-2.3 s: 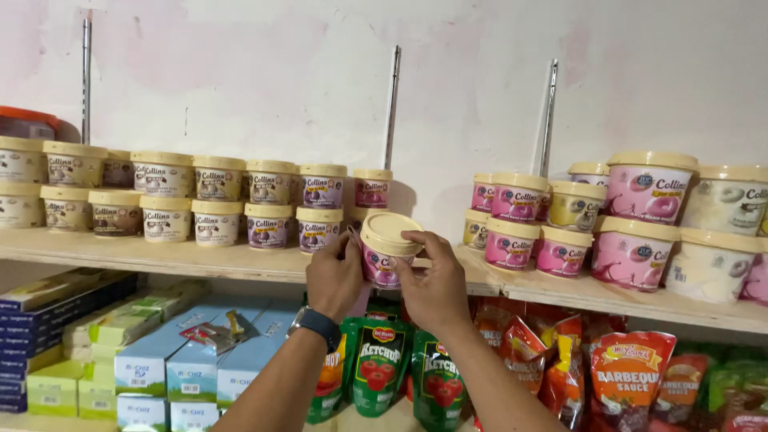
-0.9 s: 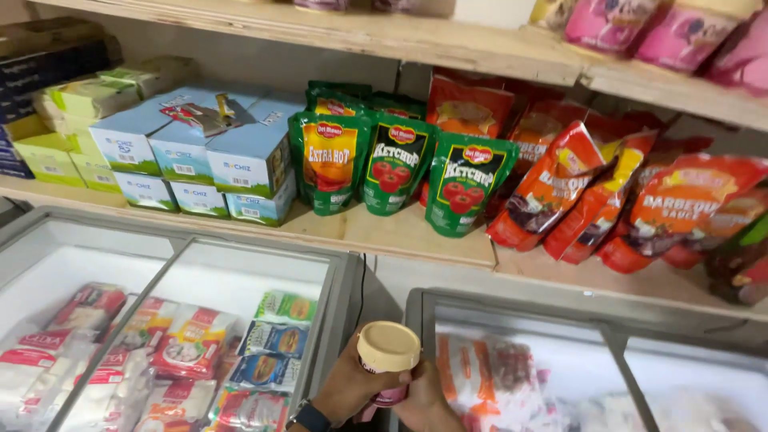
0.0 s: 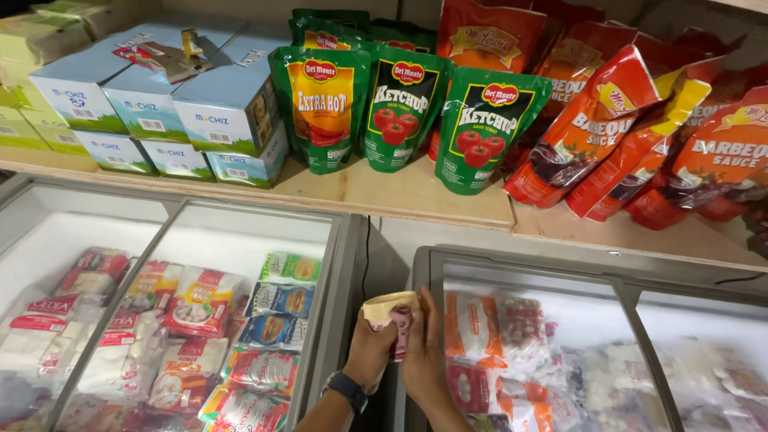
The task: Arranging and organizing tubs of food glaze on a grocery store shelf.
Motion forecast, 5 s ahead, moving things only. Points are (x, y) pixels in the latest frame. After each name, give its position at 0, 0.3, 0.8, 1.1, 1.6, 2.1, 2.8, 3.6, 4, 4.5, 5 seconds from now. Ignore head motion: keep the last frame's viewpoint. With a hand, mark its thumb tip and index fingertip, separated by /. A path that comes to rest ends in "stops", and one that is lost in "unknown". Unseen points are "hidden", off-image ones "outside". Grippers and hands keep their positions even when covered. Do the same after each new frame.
small pink Collins glaze tub: (394, 324) (403, 329) (396, 317) (390, 316) (397, 311) (389, 281) (398, 275) (385, 258) (401, 285) (419, 268) (421, 276)
pink cleaning cloth: (401, 330) (440, 333) (420, 292) (403, 298) (413, 285) (439, 260) (363, 307) (400, 276) (421, 249) hidden hidden
left hand: (394, 325)/(391, 304) (419, 355)/(398, 305) (416, 349)/(391, 288) (405, 348)/(386, 291) (424, 338)/(396, 284) (405, 307)/(373, 250) (400, 293)/(393, 255) (393, 249)/(392, 241) (403, 285)/(409, 264) (403, 260)/(411, 259) (376, 259)/(409, 265)
right hand: (417, 318)/(422, 292) (445, 322)/(439, 309) (413, 291)/(427, 293) (408, 311)/(401, 299) (415, 290)/(420, 284) (438, 266)/(441, 254) (372, 301)/(361, 299) (400, 282)/(399, 262) (424, 260)/(429, 239) (419, 251)/(441, 241) (390, 291)/(442, 275)

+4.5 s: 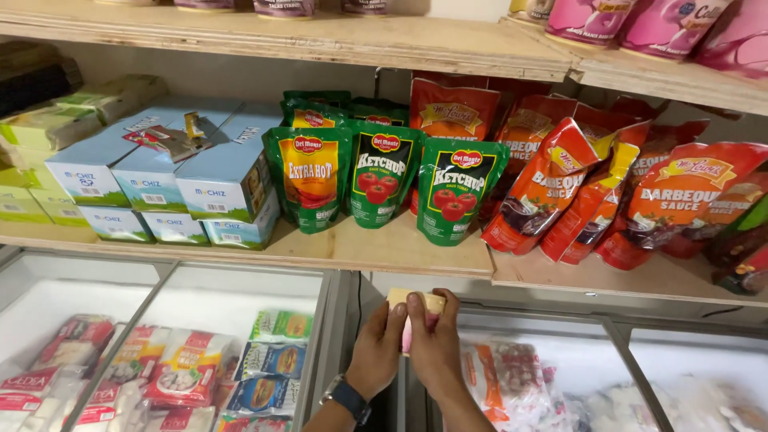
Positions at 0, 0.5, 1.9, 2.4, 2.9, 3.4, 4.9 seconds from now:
small pink Collins glaze tub: (415, 319) (417, 328) (444, 261) (552, 74) outside outside outside
pink cleaning cloth: hidden hidden hidden (417, 157) (459, 35) (463, 66) (446, 59)
left hand: (399, 312)/(407, 310) (372, 313)/(405, 316) (394, 278)/(408, 276) (426, 149)/(430, 145) (457, 22)/(460, 6) (448, 35)/(430, 43) (440, 41)/(411, 50)
right hand: (414, 302)/(435, 290) (388, 345)/(438, 325) (414, 285)/(456, 236) (462, 129)/(519, 78) outside (466, 5)/outside outside

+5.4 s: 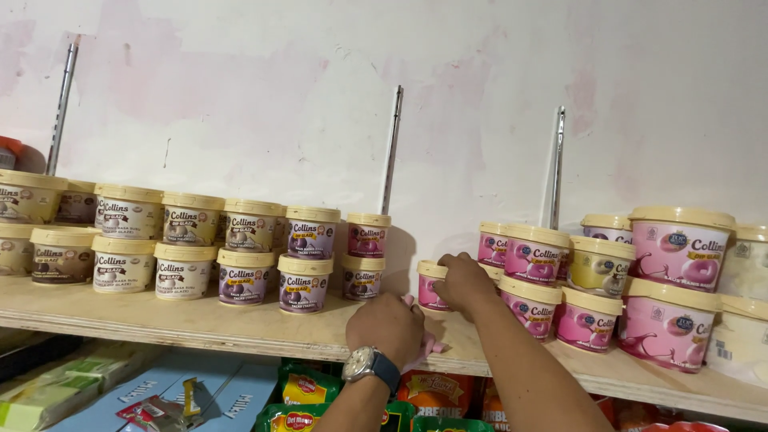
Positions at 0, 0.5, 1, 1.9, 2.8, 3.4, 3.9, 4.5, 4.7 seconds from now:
small pink Collins glaze tub: (367, 235) (367, 235) (367, 235) (367, 235) (367, 235) (367, 235) (376, 225) (381, 285) (408, 312)
pink cleaning cloth: (426, 340) (428, 339) (428, 341) (430, 341) (371, 325) (368, 323) (362, 321) hidden hidden
left hand: (413, 309)/(397, 324) (414, 308)/(397, 321) (415, 308)/(401, 326) (413, 306)/(399, 325) (358, 318)/(354, 277) (354, 303)/(346, 309) (355, 306)/(345, 298) (395, 317)/(359, 271) (428, 347)/(379, 293)
right hand: (439, 286)/(442, 266) (458, 283)/(449, 264) (451, 275)/(446, 267) (455, 284)/(441, 261) (405, 265)/(409, 237) (376, 245)/(373, 211) (384, 238)/(385, 223) (397, 306)/(398, 283) (424, 342)/(432, 309)

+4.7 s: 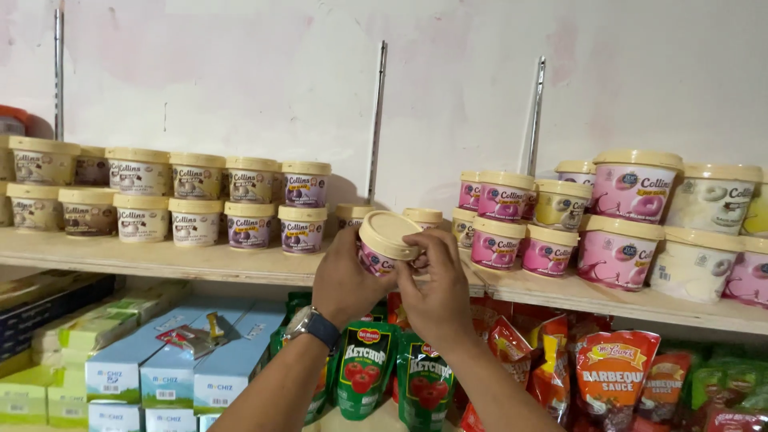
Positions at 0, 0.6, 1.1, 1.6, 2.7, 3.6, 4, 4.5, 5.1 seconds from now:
small pink Collins glaze tub: (389, 245) (397, 391) outside outside outside outside outside outside outside
left hand: (405, 271)/(368, 235) (419, 418)/(384, 376) outside outside outside outside outside outside outside
right hand: (400, 265)/(404, 240) outside/(412, 386) outside outside outside outside outside outside outside

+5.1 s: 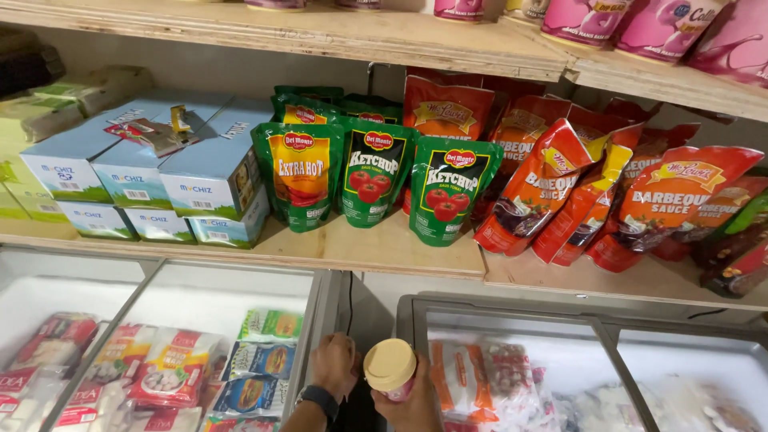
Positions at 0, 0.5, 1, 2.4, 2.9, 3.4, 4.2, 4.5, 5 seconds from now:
small pink Collins glaze tub: (391, 370) (402, 374) (399, 381) hidden hidden (453, 214) (515, 142) (569, 49) outside
pink cleaning cloth: hidden hidden hidden hidden hidden (390, 277) (413, 148) (414, 72) outside
left hand: (342, 339)/(353, 340) (402, 348)/(397, 352) (384, 357)/(368, 365) unknown

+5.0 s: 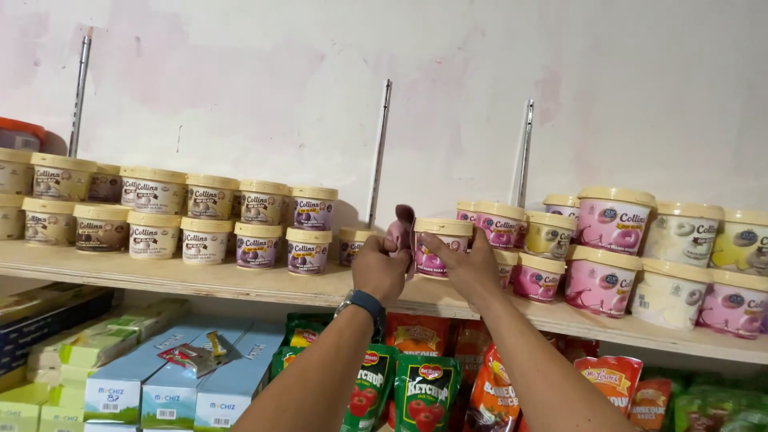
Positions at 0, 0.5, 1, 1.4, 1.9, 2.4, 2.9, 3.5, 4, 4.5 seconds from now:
small pink Collins glaze tub: (442, 248) (427, 222) (427, 215) (420, 217) stops
small purple Collins glaze tub: (354, 246) (354, 246) (354, 246) (354, 246) (354, 246) (354, 246) (354, 246) (344, 238) (349, 239) (376, 249)
pink cleaning cloth: (401, 230) (404, 278) (408, 271) (407, 279) (406, 268) (405, 273) (388, 271) (352, 264) (346, 260) (351, 254)
left hand: (406, 254)/(394, 255) (398, 275)/(382, 273) (390, 265)/(376, 263) (389, 272)/(373, 272) (398, 263)/(377, 267) (397, 265)/(376, 268) (374, 255)/(365, 253) (337, 254)/(327, 262) (333, 253)/(325, 263) (341, 255)/(333, 263)
right hand: (417, 238)/(450, 237) (409, 214)/(442, 201) (415, 209)/(435, 200) (409, 211)/(429, 201) (411, 213)/(431, 201) (407, 235)/(449, 208) (399, 219)/(429, 196) (351, 244)/(355, 223) (355, 236)/(361, 227) (381, 250)/(388, 238)

